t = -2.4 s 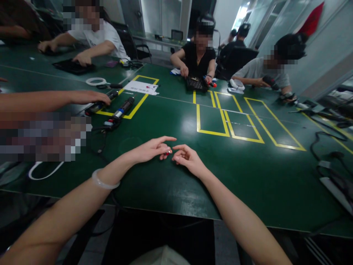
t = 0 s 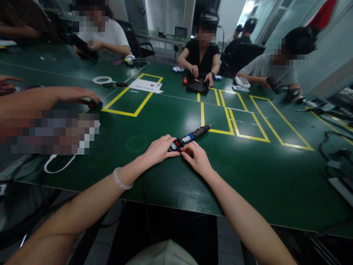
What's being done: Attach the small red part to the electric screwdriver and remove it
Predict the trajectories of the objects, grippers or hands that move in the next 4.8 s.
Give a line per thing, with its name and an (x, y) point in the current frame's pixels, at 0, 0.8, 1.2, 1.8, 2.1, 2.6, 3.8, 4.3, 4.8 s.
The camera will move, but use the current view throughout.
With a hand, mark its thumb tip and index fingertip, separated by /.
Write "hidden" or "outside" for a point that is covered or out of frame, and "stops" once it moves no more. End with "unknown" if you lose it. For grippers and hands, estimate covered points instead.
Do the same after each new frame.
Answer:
black corded electric screwdriver: (189, 138) (190, 137) (187, 135) (143, 113) (130, 109) stops
small red part: (181, 149) (180, 148) (173, 142) hidden hidden hidden (182, 151) stops
left hand: (179, 153)/(176, 143) (181, 153)/(176, 143) (173, 145)/(171, 136) (138, 124)/(128, 121) (127, 121)/(115, 116) (127, 121)/(124, 118) (182, 153)/(181, 150) (180, 153)/(180, 150) (134, 121)/(118, 113)

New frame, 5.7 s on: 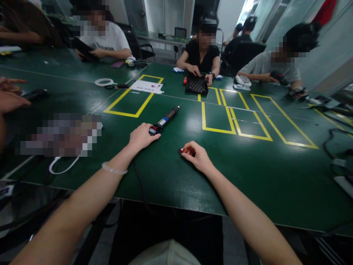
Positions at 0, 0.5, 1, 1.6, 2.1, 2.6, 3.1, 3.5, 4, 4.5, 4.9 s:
black corded electric screwdriver: (164, 121) (191, 138) (193, 140) (193, 139) (193, 138) (168, 123) (136, 113) stops
small red part: (181, 150) (183, 150) (182, 151) (182, 150) (182, 148) (155, 131) (154, 128) (153, 125) (152, 121) (180, 151) (182, 149)
left hand: (160, 135)/(153, 128) (180, 153)/(178, 142) (180, 154)/(179, 143) (181, 156)/(180, 143) (181, 152)/(178, 141) (157, 134)/(152, 125) (134, 122)/(120, 122) (133, 124)/(126, 119) (151, 122)/(153, 122) (181, 146)/(185, 142) (182, 152)/(181, 149)

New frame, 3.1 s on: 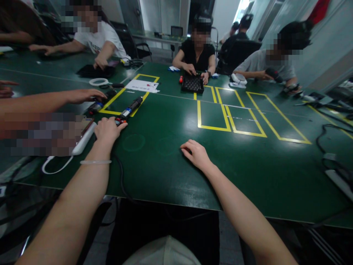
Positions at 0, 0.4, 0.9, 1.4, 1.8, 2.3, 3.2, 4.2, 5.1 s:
black corded electric screwdriver: (128, 111) (128, 111) (128, 111) (128, 111) (128, 111) (128, 111) (127, 111) (172, 125) (187, 136)
small red part: (149, 126) (148, 124) (146, 120) (173, 149) (176, 146) (176, 147) (178, 145) (176, 146) (178, 148)
left hand: (129, 121)/(115, 121) (128, 123)/(120, 118) (145, 121)/(147, 120) (174, 144)/(179, 140) (176, 149)/(175, 147) (175, 149)/(175, 146) (128, 125)/(113, 122) (165, 140)/(159, 133) (176, 152)/(175, 140)
right hand: (183, 150)/(181, 151) (182, 150)/(180, 151) (181, 149)/(179, 150) (174, 152)/(175, 148) (177, 147)/(179, 145) (176, 149)/(179, 145) (180, 149)/(179, 144) stops

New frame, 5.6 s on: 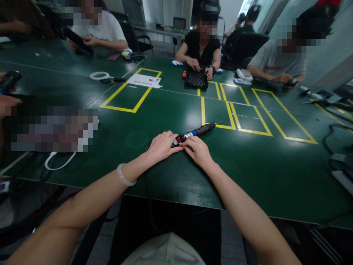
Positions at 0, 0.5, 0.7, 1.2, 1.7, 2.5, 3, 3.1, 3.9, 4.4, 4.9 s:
black corded electric screwdriver: (192, 134) (185, 129) (171, 121) (131, 107) stops
small red part: (181, 145) (171, 136) (159, 129) hidden hidden hidden hidden hidden hidden (165, 116) (184, 144)
left hand: (182, 148)/(177, 139) (172, 140)/(168, 131) (159, 132)/(155, 126) (129, 118)/(117, 118) (129, 119)/(123, 114) (130, 115)/(119, 109) (128, 114)/(114, 103) (127, 114)/(114, 103) (123, 115)/(119, 114) (164, 117)/(164, 117) (187, 137)/(188, 137)

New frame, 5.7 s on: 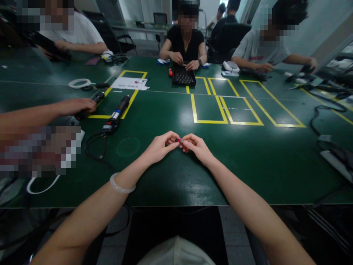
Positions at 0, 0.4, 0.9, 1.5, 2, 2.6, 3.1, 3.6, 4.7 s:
left hand: (180, 144)/(180, 141) (180, 146)/(181, 141) (180, 143)/(180, 141) (180, 144)/(179, 141) (178, 145)/(179, 140) (179, 147)/(181, 140) (180, 144)/(180, 142) (181, 145)/(180, 141) (140, 122)/(135, 116)

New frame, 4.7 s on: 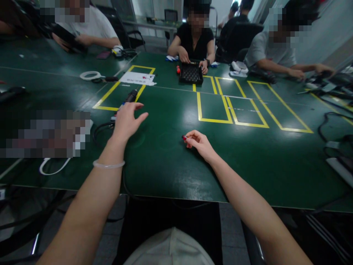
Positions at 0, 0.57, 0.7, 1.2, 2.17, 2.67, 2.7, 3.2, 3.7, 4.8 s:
black corded electric screwdriver: (127, 104) (126, 107) (133, 108) (176, 120) (185, 126) (184, 124) (183, 124) (169, 118) (121, 106) (117, 105)
small red part: (184, 138) (185, 137) (186, 137) (181, 139) (181, 140) (178, 137) (176, 136) (158, 126) hidden hidden
left hand: (147, 115)/(142, 109) (129, 120)/(118, 118) (135, 121)/(124, 119) (174, 138)/(166, 130) (183, 143)/(174, 133) (178, 138)/(169, 133) (177, 138)/(169, 132) (160, 129)/(153, 125) (121, 115)/(109, 115) (113, 112)/(109, 112)

